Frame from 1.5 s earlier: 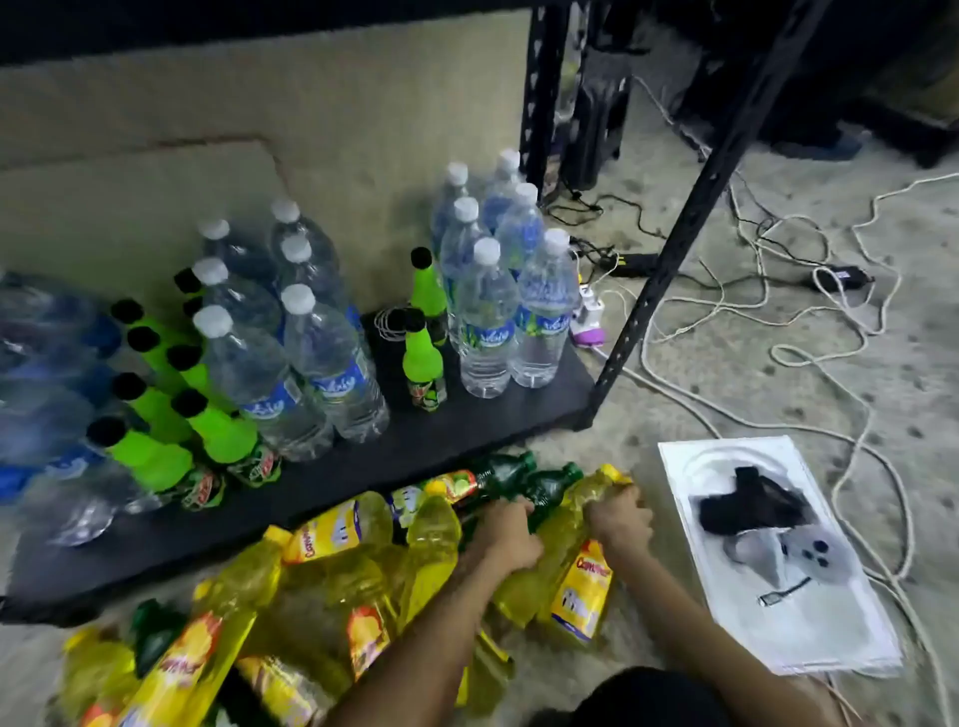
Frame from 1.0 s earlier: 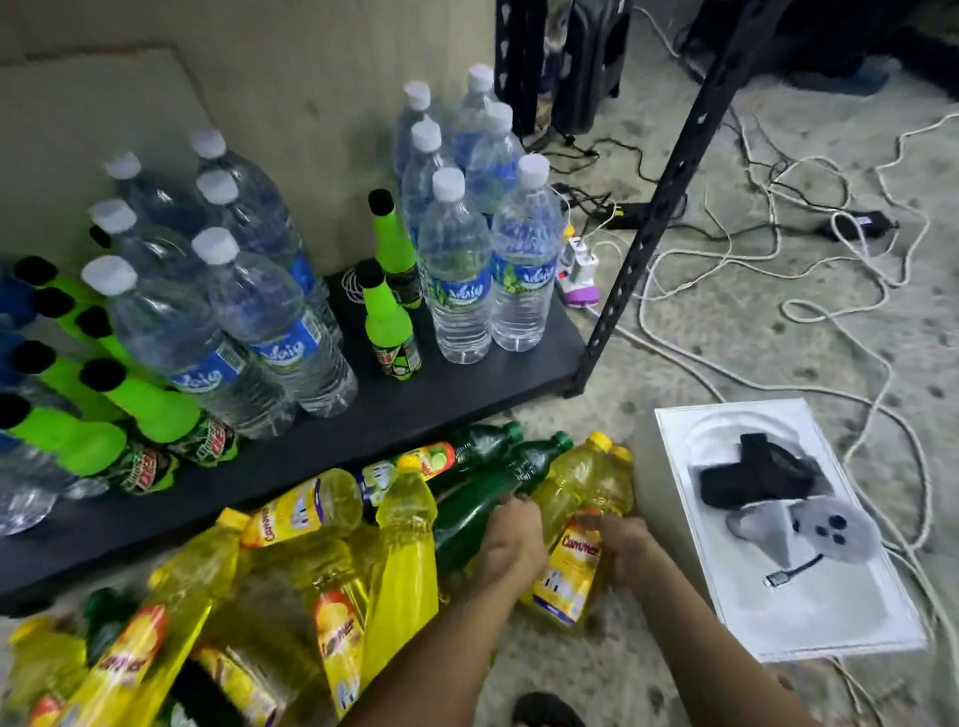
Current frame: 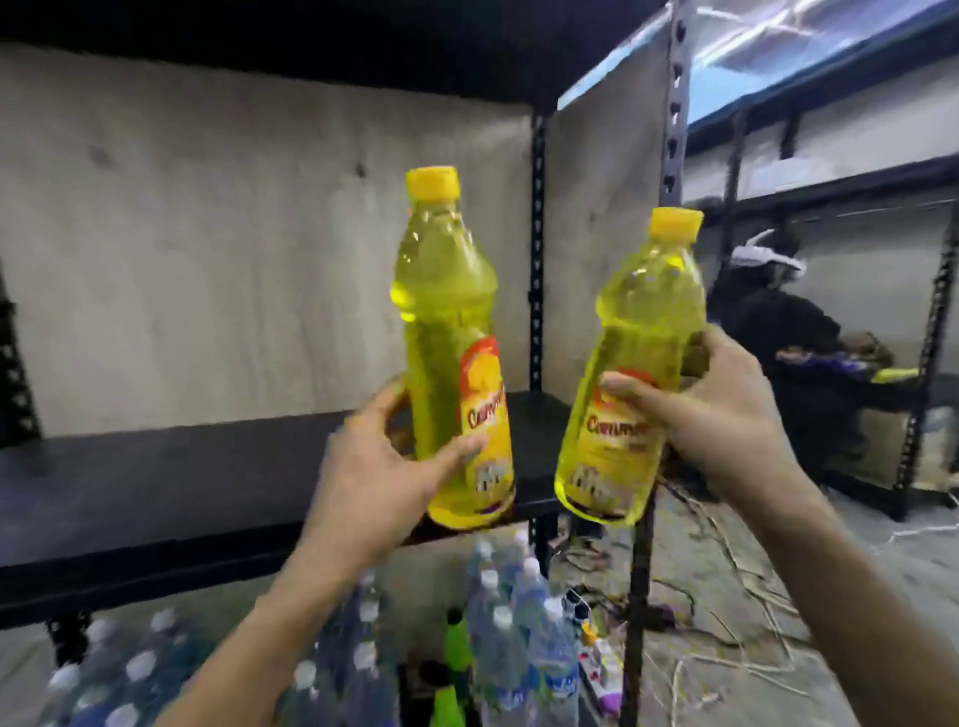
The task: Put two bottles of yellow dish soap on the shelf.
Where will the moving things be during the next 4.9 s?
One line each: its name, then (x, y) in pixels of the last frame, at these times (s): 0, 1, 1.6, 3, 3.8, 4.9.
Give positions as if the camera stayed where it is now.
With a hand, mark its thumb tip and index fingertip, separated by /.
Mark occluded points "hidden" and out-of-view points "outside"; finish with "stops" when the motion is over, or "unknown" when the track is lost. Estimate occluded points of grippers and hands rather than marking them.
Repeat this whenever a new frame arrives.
yellow dish soap bottle: (454, 360) (478, 341) (478, 367) stops
yellow dish soap bottle: (629, 375) (540, 344) (535, 372) stops
yellow dish soap bottle: outside outside outside outside (424, 345) (482, 362)
yellow dish soap bottle: outside outside outside outside (594, 366) (576, 357)
left hand: (491, 448)/(461, 395) (489, 381)/(457, 355) outside outside (474, 321)/(427, 308) (454, 410)/(429, 364)
right hand: (605, 384)/(644, 354) (516, 342)/(552, 324) outside outside (562, 380)/(620, 327) (551, 448)/(576, 408)

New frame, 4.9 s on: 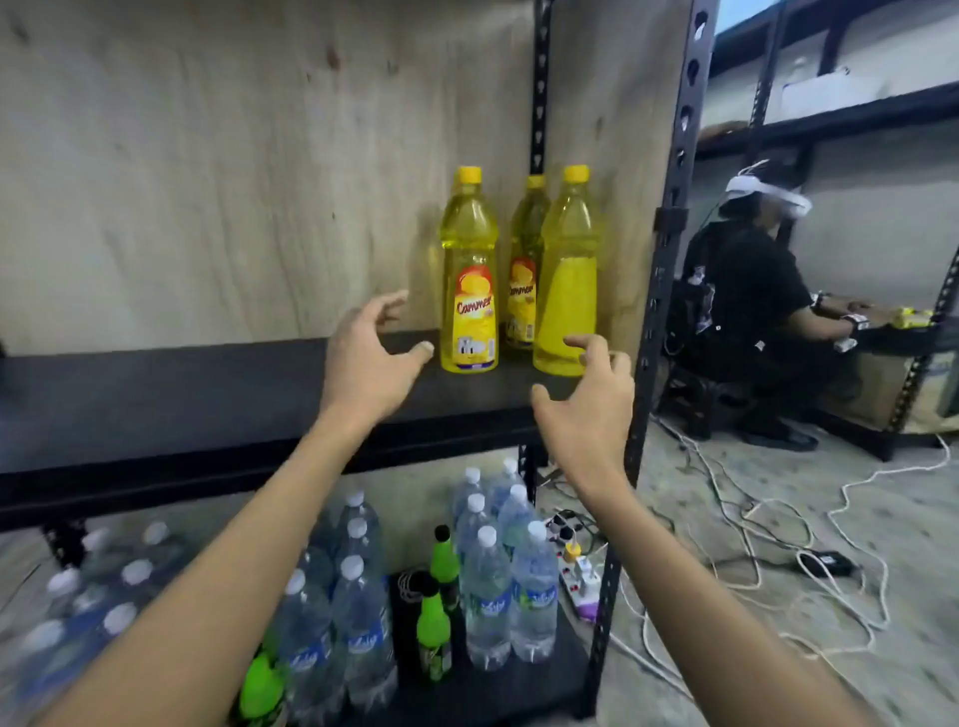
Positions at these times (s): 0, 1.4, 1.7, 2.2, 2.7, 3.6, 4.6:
yellow dish soap bottle: hidden outside outside (383, 262) (411, 297) (417, 304) (417, 304)
yellow dish soap bottle: hidden outside outside (555, 267) (532, 308) (541, 306) (541, 306)
left hand: (430, 343)/(404, 292) outside outside/(239, 713) (418, 242)/(369, 223) (433, 276)/(385, 265) outside outside
right hand: (535, 386)/(565, 343) outside outside (502, 247)/(570, 202) (484, 293)/(553, 271) outside outside

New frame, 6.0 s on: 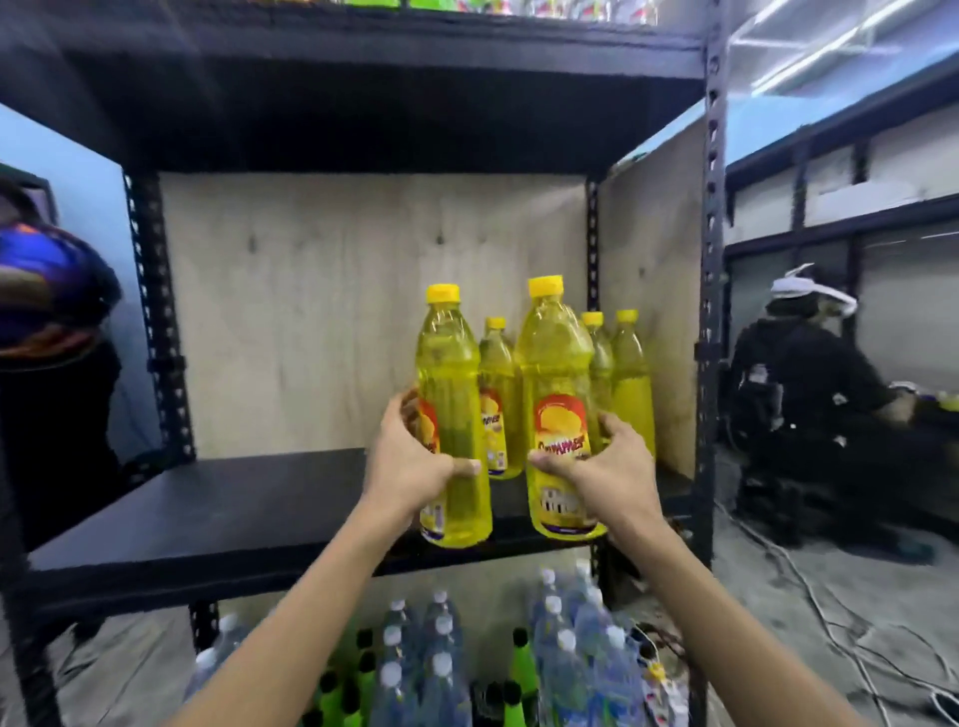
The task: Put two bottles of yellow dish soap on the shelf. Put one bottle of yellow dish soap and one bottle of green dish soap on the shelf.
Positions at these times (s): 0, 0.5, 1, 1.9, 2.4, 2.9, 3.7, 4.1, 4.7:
yellow dish soap bottle: (451, 420) (440, 387) (458, 390) (455, 403) stops
yellow dish soap bottle: (557, 412) (542, 398) (535, 403) stops
yellow dish soap bottle: outside outside outside outside outside outside (397, 666) (459, 381) (472, 394)
green dish soap bottle: outside outside outside outside outside outside (556, 612) (667, 399) (650, 405)
left hand: (492, 467)/(422, 391) (465, 404)/(418, 368) (483, 412)/(441, 374) outside outside outside (430, 701)/(385, 622) (483, 392)/(434, 366) (492, 395)/(452, 378)
right hand: (529, 454)/(596, 408) (515, 414)/(573, 397) (503, 425)/(559, 407) outside outside outside (532, 650)/(563, 566) (642, 423)/(680, 374) (639, 421)/(663, 390)

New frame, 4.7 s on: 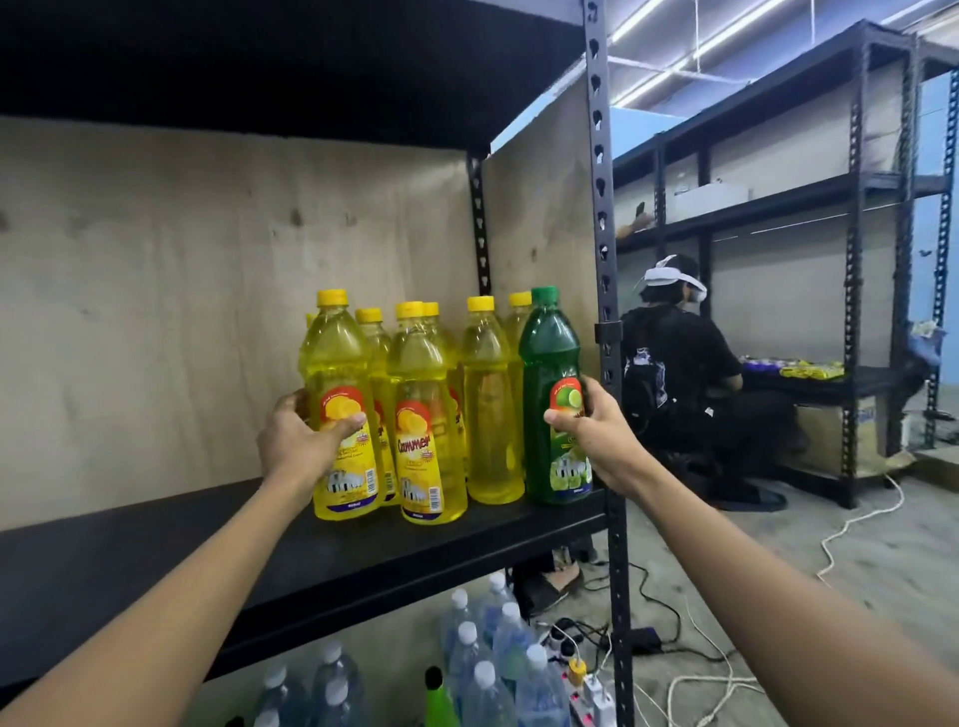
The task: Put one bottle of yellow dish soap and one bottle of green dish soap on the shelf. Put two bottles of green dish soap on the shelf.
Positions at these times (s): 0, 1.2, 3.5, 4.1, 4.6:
yellow dish soap bottle: (340, 409) (328, 429) stops
green dish soap bottle: hidden hidden outside (183, 406) (254, 437)
green dish soap bottle: hidden hidden outside (351, 414) (362, 437)
left hand: (367, 408)/(313, 391) (342, 571)/(314, 502) outside (260, 476)/(181, 424) (297, 498)/(245, 448)
right hand: (544, 420)/(565, 382) (542, 498)/(587, 448) outside/(580, 671) (313, 419)/(374, 371) (330, 435)/(382, 390)

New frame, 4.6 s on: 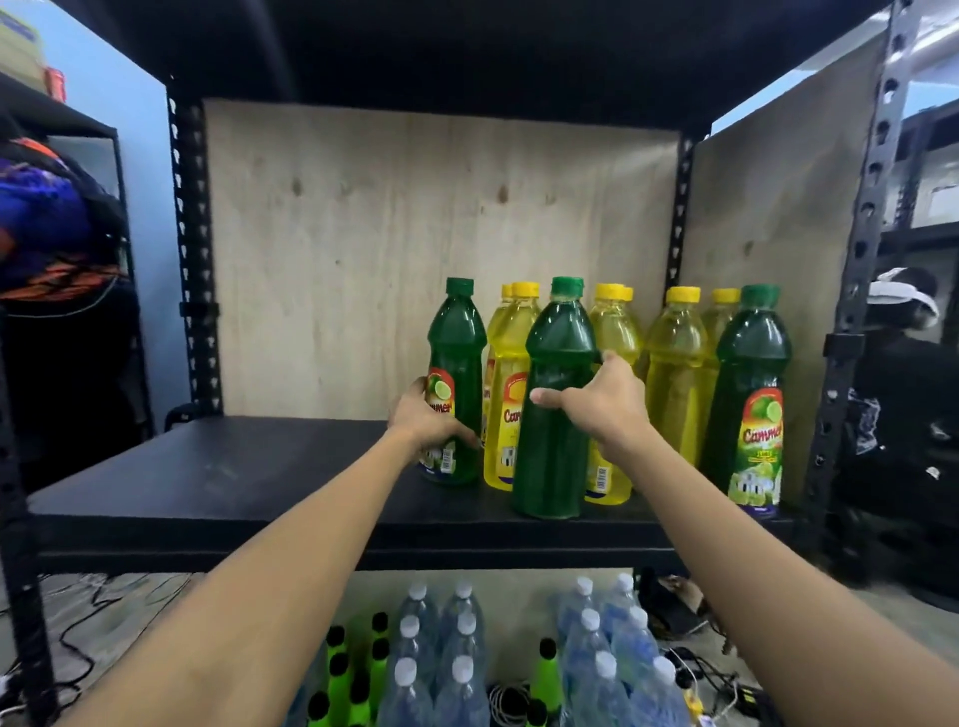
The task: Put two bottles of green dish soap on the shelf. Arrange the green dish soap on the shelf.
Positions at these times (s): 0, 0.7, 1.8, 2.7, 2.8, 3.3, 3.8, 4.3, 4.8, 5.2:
green dish soap bottle: (454, 384) (440, 377) (440, 377) (440, 377) (440, 377) (440, 377) (442, 386) (337, 360) (214, 361) (212, 363)
green dish soap bottle: (557, 402) (550, 404) (352, 342) (270, 349) (270, 350) (255, 341) (265, 361) stops
left hand: (483, 444)/(443, 392) (529, 466)/(506, 426) (349, 434)/(295, 351) (280, 391)/(241, 377) (280, 390)/(243, 376) (271, 390)/(219, 354) (458, 464)/(420, 420) (357, 431)/(319, 393) (245, 420)/(206, 404) (237, 425)/(200, 405)
right hand: (527, 394)/(574, 364) (505, 329)/(565, 316) (295, 285)/(348, 243) (225, 323)/(246, 298) (226, 323)/(245, 300) (264, 320)/(270, 294) (416, 336)/(461, 283) (316, 326)/(340, 304) (174, 324)/(229, 294) (171, 328)/(227, 302)

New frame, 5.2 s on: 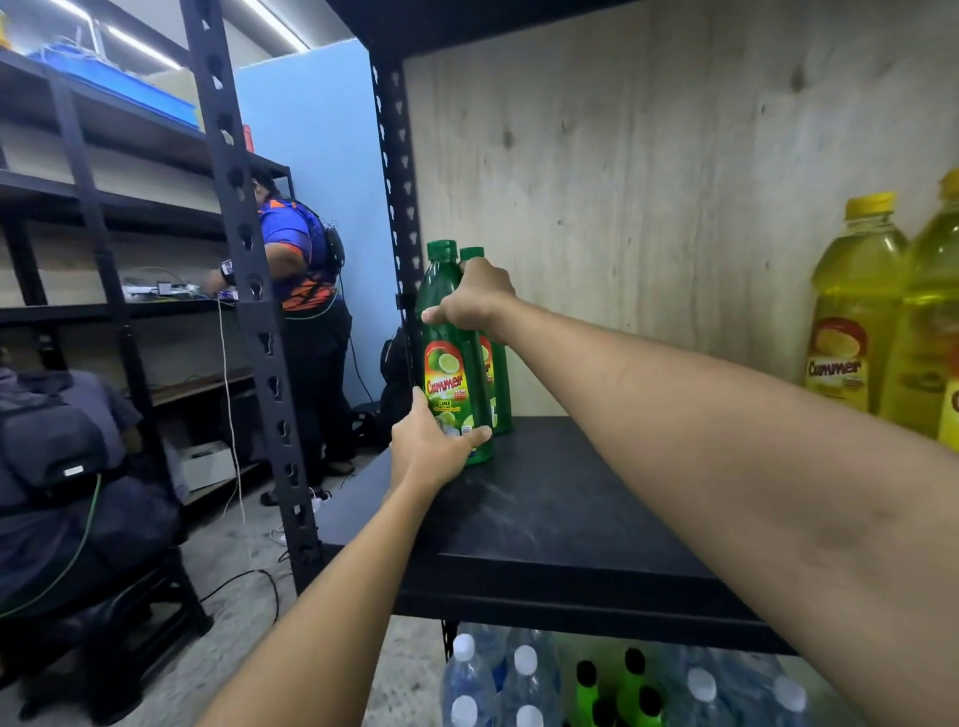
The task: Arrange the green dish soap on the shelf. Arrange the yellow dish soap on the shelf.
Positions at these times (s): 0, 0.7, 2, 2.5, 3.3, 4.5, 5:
yellow dish soap bottle: hidden hidden hidden hidden hidden (656, 334) (593, 325)
green dish soap bottle: hidden outside outside (451, 354) (412, 379) stops
green dish soap bottle: (453, 355) (503, 350) stops
left hand: (488, 428)/(443, 405) outside outside (496, 442)/(449, 391) (497, 438)/(454, 355) (691, 412)/(598, 368) (631, 395)/(555, 359)
right hand: (417, 315)/(462, 280) outside outside (382, 257)/(461, 226) (515, 315)/(553, 278) (626, 306)/(678, 258) (559, 289)/(593, 263)

